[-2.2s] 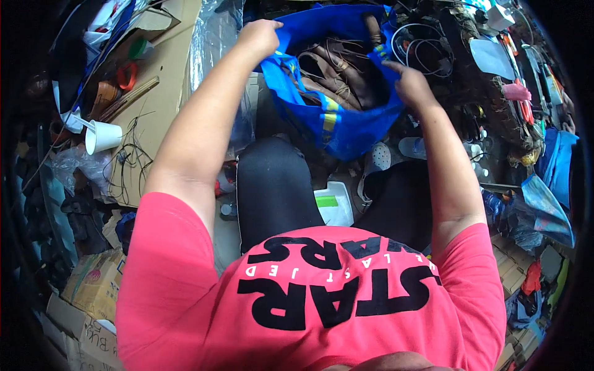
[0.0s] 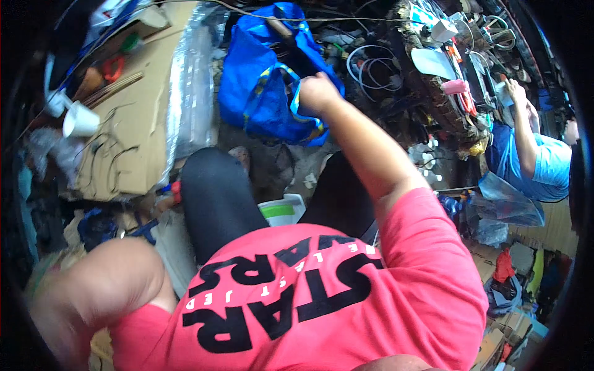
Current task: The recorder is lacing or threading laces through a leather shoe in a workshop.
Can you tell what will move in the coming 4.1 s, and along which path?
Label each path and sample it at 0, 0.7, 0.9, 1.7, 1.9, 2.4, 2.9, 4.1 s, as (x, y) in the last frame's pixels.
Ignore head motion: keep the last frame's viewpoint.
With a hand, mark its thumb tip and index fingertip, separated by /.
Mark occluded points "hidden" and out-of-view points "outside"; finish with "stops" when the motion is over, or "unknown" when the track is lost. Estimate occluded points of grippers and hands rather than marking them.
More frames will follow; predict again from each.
blue tote bag: (277, 76) (266, 100) stops
brown leather shoe upper: hidden (313, 127) (292, 182) (262, 171) (266, 166) (283, 163) (308, 164) (279, 137)
tan stitching lace: hidden (315, 110) (304, 140) (273, 118) (271, 111) (298, 130) (338, 154) (437, 113)
right hand: (302, 102)/(304, 97) (309, 210)/(324, 180) (367, 183)/(384, 126) (296, 152)/(303, 130) (290, 135)/(295, 121) (341, 143)/(334, 146) (333, 215)/(336, 208) (531, 263)/(530, 263)

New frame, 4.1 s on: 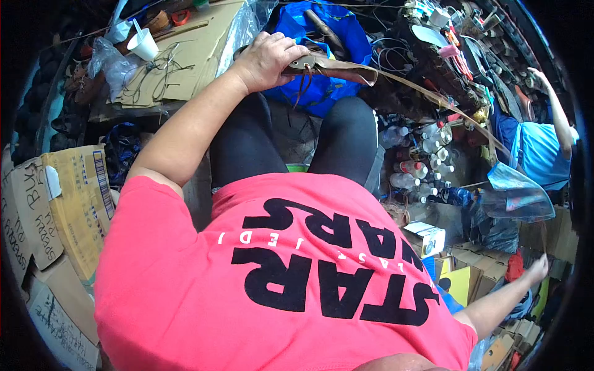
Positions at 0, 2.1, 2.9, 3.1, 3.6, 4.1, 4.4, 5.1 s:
brown leather shoe upper: (311, 67) (328, 129) (326, 131) (326, 132) (328, 128) (343, 129) (338, 128) (330, 131)
tan stitching lace: (445, 104) (356, 131) (358, 131) (358, 125) (362, 132) (365, 132) stops
right hand: (542, 247)/(541, 249) (354, 104)/(366, 99) (365, 121)/(366, 95) (368, 121)/(366, 107) (357, 123)/(354, 125) (368, 111)/(364, 115) (360, 111)/(357, 114) (347, 107)/(346, 109)

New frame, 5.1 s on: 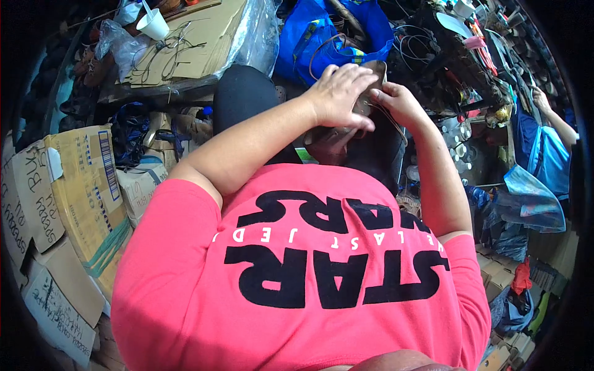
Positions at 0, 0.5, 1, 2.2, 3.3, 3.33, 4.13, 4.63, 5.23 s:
tan stitching lace: (392, 122) (376, 125) (378, 129) (392, 108) (327, 126) (331, 127) (351, 122) (348, 115) (341, 113)
left hand: (367, 118)/(369, 75) (346, 155)/(352, 101) (351, 103)/(346, 89) (375, 118)/(367, 113) (162, 53)/(159, 57) (180, 54)/(175, 51) (275, 114)/(271, 115) (300, 109)/(296, 107) (256, 126)/(256, 121)
right hand: (370, 93)/(369, 96) (369, 107)/(371, 110) (366, 110)/(367, 111) (412, 91)/(399, 94) (490, 175)/(487, 165) (478, 180)/(476, 166) (444, 147)/(441, 147) (411, 142)/(410, 140) (414, 182)/(412, 177)

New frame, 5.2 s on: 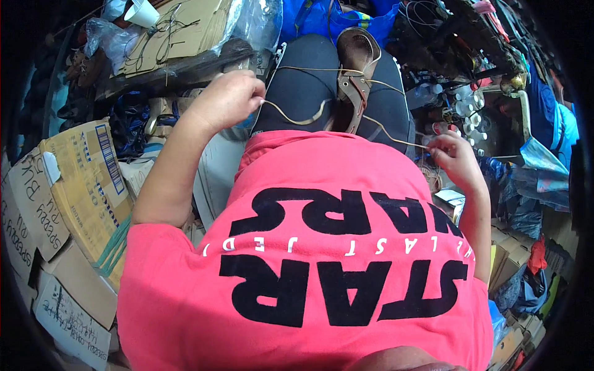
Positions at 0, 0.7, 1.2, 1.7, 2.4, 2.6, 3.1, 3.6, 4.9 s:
tan stitching lace: (353, 79) (360, 77) (371, 83) (363, 78) (365, 78) (364, 78) (364, 81) (365, 86) (359, 83)
left hand: (261, 99)/(261, 94) (326, 63)/(328, 57) (364, 69)/(369, 61) (360, 71)/(371, 76) (363, 75)/(372, 76) (364, 74)/(373, 75) (353, 93)/(348, 80) (349, 93)/(351, 88) (359, 75)/(369, 80)
right hand: (434, 151)/(431, 146) (396, 118)/(396, 113) (387, 88)/(382, 81) (385, 87)/(379, 81) (386, 86)/(378, 81) (388, 82)/(378, 77) (388, 87)/(378, 79) (388, 85)/(376, 79) (383, 96)/(377, 87)

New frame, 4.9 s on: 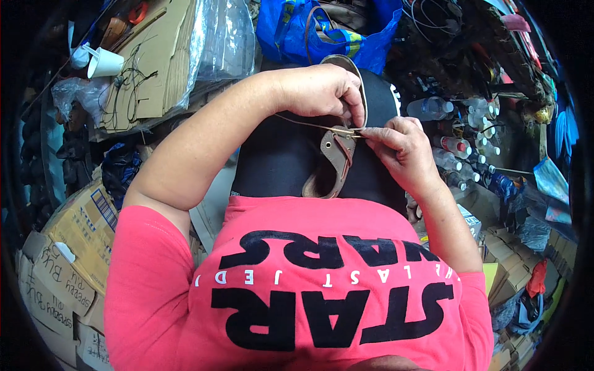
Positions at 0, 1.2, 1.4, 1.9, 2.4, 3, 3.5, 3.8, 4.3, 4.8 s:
left hand: (345, 121)/(358, 126) (352, 121)/(363, 123) (347, 126)/(361, 122) (346, 120)/(356, 117) (338, 143)/(336, 130) (332, 137)/(324, 132) (292, 131)/(304, 123) (318, 119)/(330, 116) stops
right hand: (375, 144)/(368, 134) (376, 141)/(373, 134) (374, 141)/(368, 132) (375, 137)/(369, 126) (378, 137)/(367, 124) (371, 131)/(364, 121) (378, 146)/(362, 131) (386, 137)/(367, 128) (381, 134)/(363, 126) (375, 153)/(360, 138)

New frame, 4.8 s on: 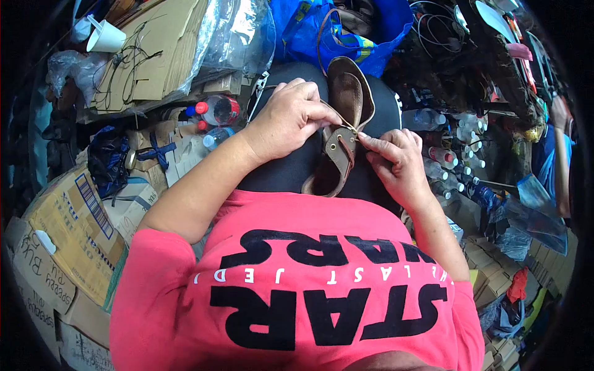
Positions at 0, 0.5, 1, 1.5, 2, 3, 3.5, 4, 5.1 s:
tan stitching lace: (353, 130) (354, 130) (356, 127) (353, 124) (352, 122) (354, 123) (357, 127) (372, 137) (341, 120)
left hand: (324, 122)/(338, 120) (323, 123)/(337, 123) (330, 116)/(341, 119) (326, 121)/(339, 112) (322, 136)/(328, 128) (331, 131)/(337, 123) (345, 124)/(344, 118) (333, 121)/(342, 121) (282, 110)/(286, 109)
right hand: (374, 157)/(362, 141) (382, 145)/(365, 135) (376, 140)/(363, 127) (372, 141)/(363, 125) (374, 144)/(364, 129) (370, 142)/(364, 126) (363, 134)/(367, 128) (389, 154)/(394, 152) (397, 135)/(392, 132)

